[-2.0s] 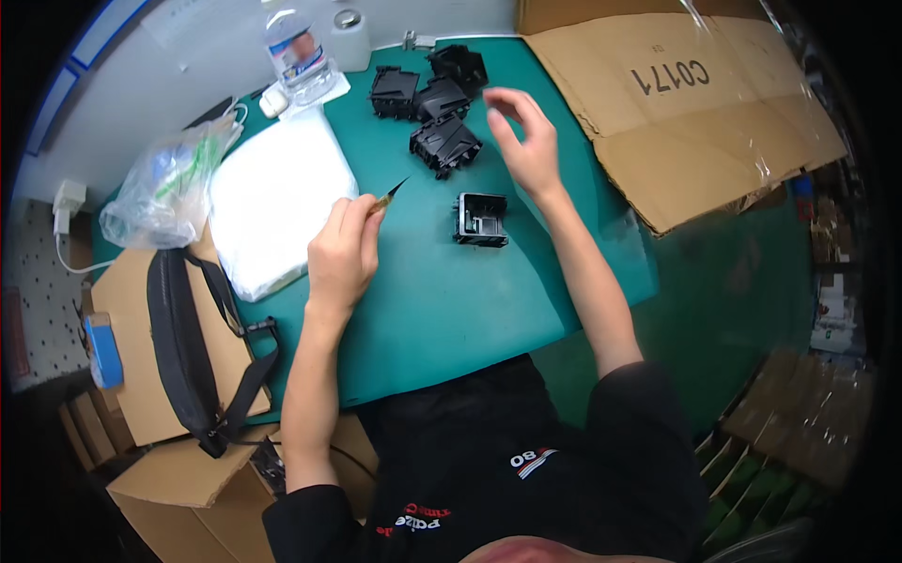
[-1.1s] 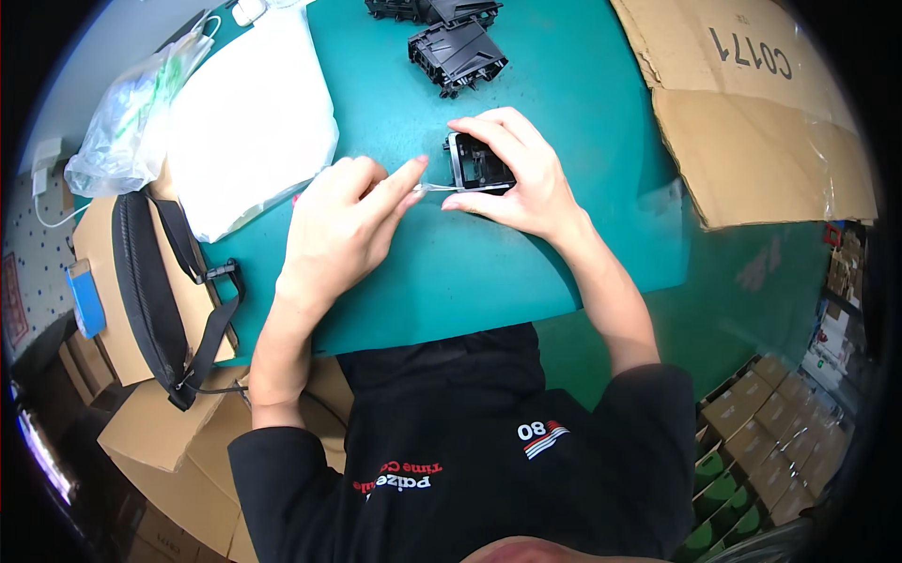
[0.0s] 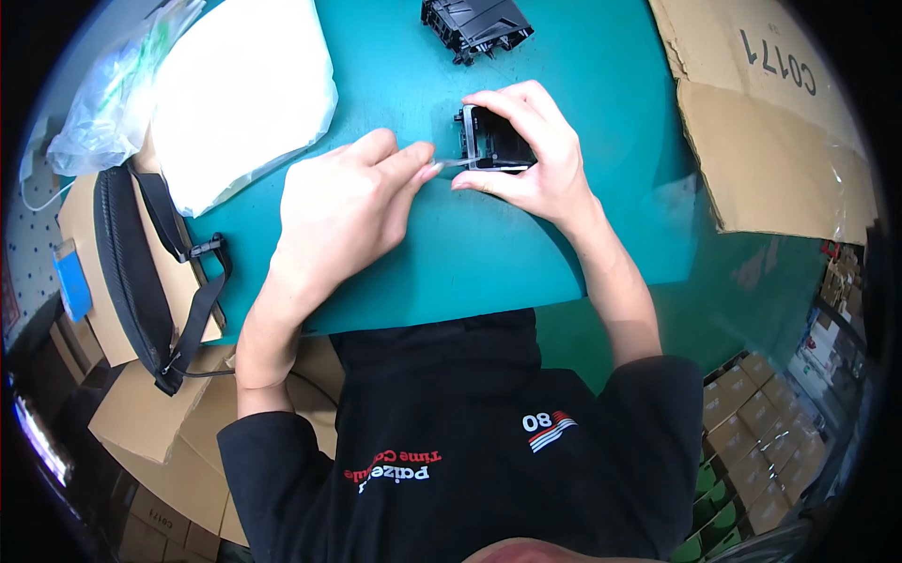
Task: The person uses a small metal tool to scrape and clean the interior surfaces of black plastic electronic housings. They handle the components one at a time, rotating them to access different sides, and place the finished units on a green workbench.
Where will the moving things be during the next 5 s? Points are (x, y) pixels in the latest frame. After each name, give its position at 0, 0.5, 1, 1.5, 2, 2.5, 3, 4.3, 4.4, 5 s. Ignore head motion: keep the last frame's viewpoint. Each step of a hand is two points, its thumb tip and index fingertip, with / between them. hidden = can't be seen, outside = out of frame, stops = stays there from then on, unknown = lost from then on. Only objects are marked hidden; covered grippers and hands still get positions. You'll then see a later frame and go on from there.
small craft knife with taped handle: (437, 165) (440, 162) (439, 175) (437, 173) (437, 172) (437, 143) (431, 115) (462, 129) (463, 128) (457, 165)
black plastic housing: (495, 138) (496, 138) (496, 139) (495, 137) (495, 138) (494, 138) (493, 137) (499, 166) (502, 167) (522, 160)
left hand: (426, 174)/(426, 157) (425, 171)/(430, 153) (429, 178)/(427, 164) (426, 177)/(424, 169) (430, 180)/(425, 172) (423, 149)/(422, 137) (420, 121)/(416, 112) (448, 139)/(459, 124) (449, 142)/(456, 125) (452, 180)/(438, 173)
right hand: (451, 183)/(472, 105) (452, 180)/(470, 102) (454, 181)/(472, 104) (451, 180)/(469, 106) (453, 178)/(471, 104) (453, 180)/(487, 103) (453, 180)/(483, 106) (562, 185)/(480, 98) (569, 187)/(485, 95) (525, 266)/(549, 118)

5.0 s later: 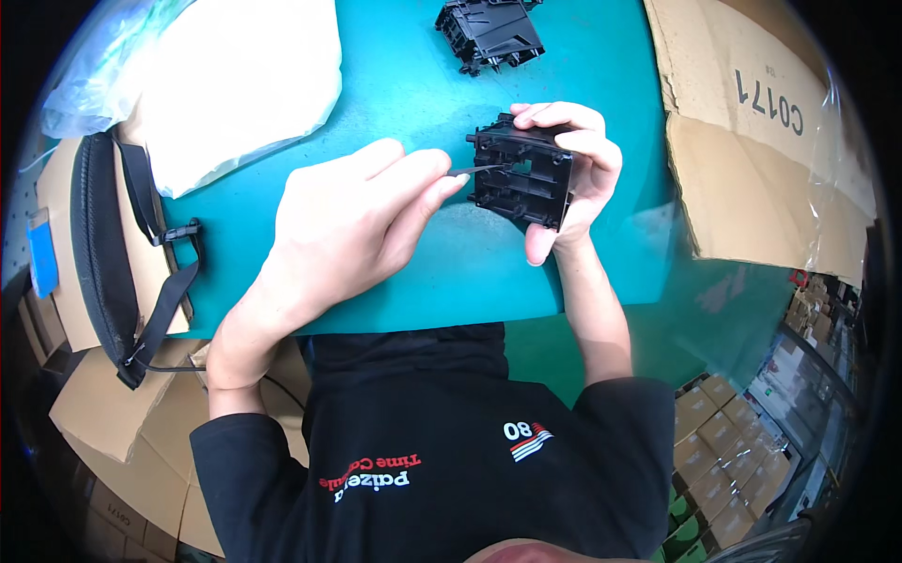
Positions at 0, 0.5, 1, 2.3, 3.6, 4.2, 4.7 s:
small craft knife with taped handle: (457, 172) (465, 180) (455, 194) (469, 179) (428, 177) (388, 207) (410, 241)
black plastic housing: (521, 175) (507, 177) (498, 183) (510, 153) (479, 169) (502, 187) (484, 208)
left hand: (450, 187)/(437, 178) (458, 192)/(432, 195) (427, 194)/(417, 185) (455, 190)/(469, 154) (478, 228)/(474, 111) (439, 219)/(445, 148) (432, 242)/(470, 197)
right hand: (512, 279)/(553, 136) (476, 263)/(520, 146) (464, 252)/(485, 162) (578, 111)/(481, 107) (450, 208)/(483, 107) (491, 220)/(544, 135) (481, 236)/(520, 155)

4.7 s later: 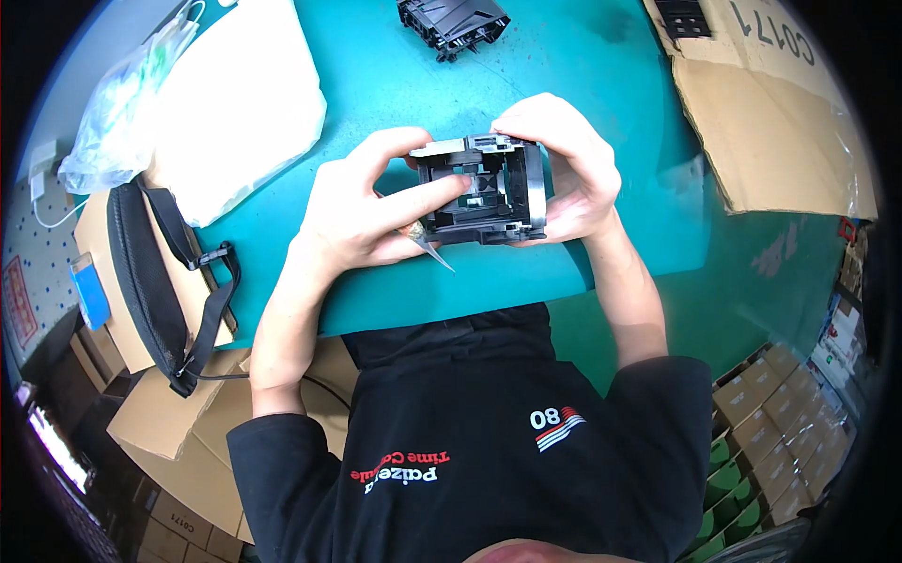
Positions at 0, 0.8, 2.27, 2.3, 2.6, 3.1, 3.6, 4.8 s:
small craft knife with taped handle: (416, 234) (416, 247) (392, 254) (390, 252) (382, 243) (361, 132) (410, 174) (434, 178)
black plastic housing: (479, 190) (474, 198) (485, 199) (486, 198) (473, 181) (359, 85) stops
black plastic housing: (682, 17) (682, 17) (682, 17) (682, 17) (682, 17) (531, 110) (533, 98) (485, 149)
left hand: (440, 231)/(466, 182) (429, 239)/(462, 197) (437, 239)/(442, 193) (438, 239)/(441, 194) (432, 219)/(420, 180) (361, 118)/(342, 107) (427, 162)/(411, 138) (430, 190)/(432, 158)
right hand: (483, 218)/(494, 129) (477, 225)/(487, 137) (483, 229)/(502, 135) (483, 231)/(506, 134) (475, 219)/(498, 115) (522, 127)/(523, 69) (560, 73)/(570, 82) (453, 188)/(469, 113)

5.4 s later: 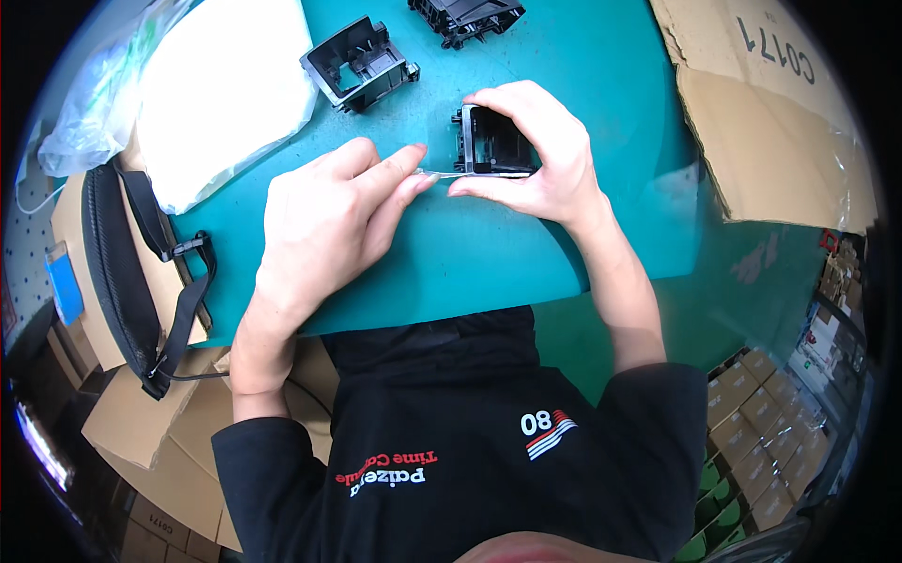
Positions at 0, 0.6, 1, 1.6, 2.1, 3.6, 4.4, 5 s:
small craft knife with taped handle: (427, 175) (433, 176) (433, 176) (436, 172) (437, 174) (435, 113) (411, 103) (454, 133)
black plastic housing: (493, 139) (491, 141) (492, 140) (493, 140) (494, 140) (494, 141) (493, 140) (487, 181)
left hand: (413, 178)/(419, 149) (420, 178)/(420, 159) (422, 181)/(417, 162) (431, 177)/(417, 167) (432, 180)/(412, 177) (424, 120)/(412, 108) (407, 113)/(391, 109) (429, 140)/(450, 120)
right hand: (451, 183)/(474, 104) (450, 183)/(471, 106) (451, 183)/(472, 105) (451, 183)/(472, 105) (450, 183)/(473, 108) (453, 183)/(488, 108) (453, 179)/(475, 95) (552, 213)/(474, 99)

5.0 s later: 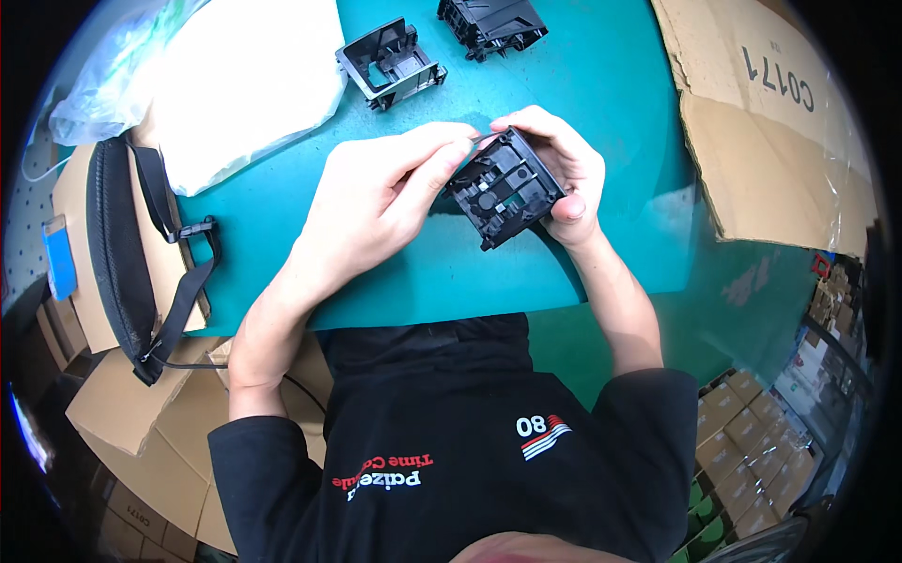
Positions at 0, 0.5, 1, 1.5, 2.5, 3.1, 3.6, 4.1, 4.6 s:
small craft knife with taped handle: (475, 141) (479, 149) (478, 160) (459, 171) (467, 183) (473, 189) (458, 202) (454, 160) (474, 173)
black plastic housing: (506, 187) (506, 194) (511, 197) (516, 180) (506, 180) (504, 185) (500, 190) (526, 173) (540, 142)
left hand: (453, 145)/(471, 128) (460, 162)/(471, 142) (465, 175)/(472, 149) (450, 186)/(439, 178) (439, 192)/(432, 197) (445, 196)/(441, 198) (435, 206)/(421, 197) (430, 171)/(446, 130) (462, 178)/(478, 133)
right hand: (565, 221)/(494, 111) (565, 243)/(495, 119) (571, 265)/(503, 123) (518, 279)/(529, 138) (488, 265)/(503, 149) (483, 259)/(495, 156) (475, 251)/(467, 175) (535, 256)/(551, 117) (620, 107)/(515, 88)

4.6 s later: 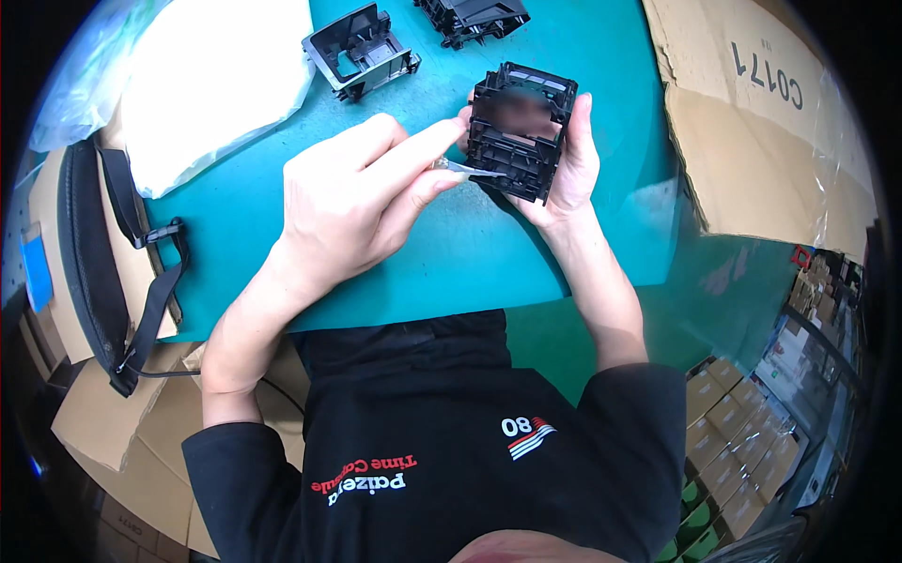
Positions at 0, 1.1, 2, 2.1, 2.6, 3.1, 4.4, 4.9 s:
small craft knife with taped handle: (448, 166) (454, 172) (357, 198) (349, 209) (408, 233) (403, 236) (395, 228) (379, 224)
black plastic housing: (519, 132) (498, 150) (468, 160) (482, 168) (487, 190) (483, 194) (471, 194) (475, 193)
left hand: (435, 171)/(453, 123) (443, 176)/(434, 144) (445, 219)/(430, 96) (443, 228)/(423, 109) (424, 229)/(452, 179) (418, 233)/(442, 176) (405, 204)/(447, 162) (410, 209)/(430, 168)
right hand: (604, 98)/(494, 76) (553, 96)/(454, 96) (461, 205)/(539, 63) (474, 222)/(533, 77) (468, 235)/(514, 110) (466, 227)/(507, 121) (459, 201)/(493, 143) (457, 204)/(506, 144)

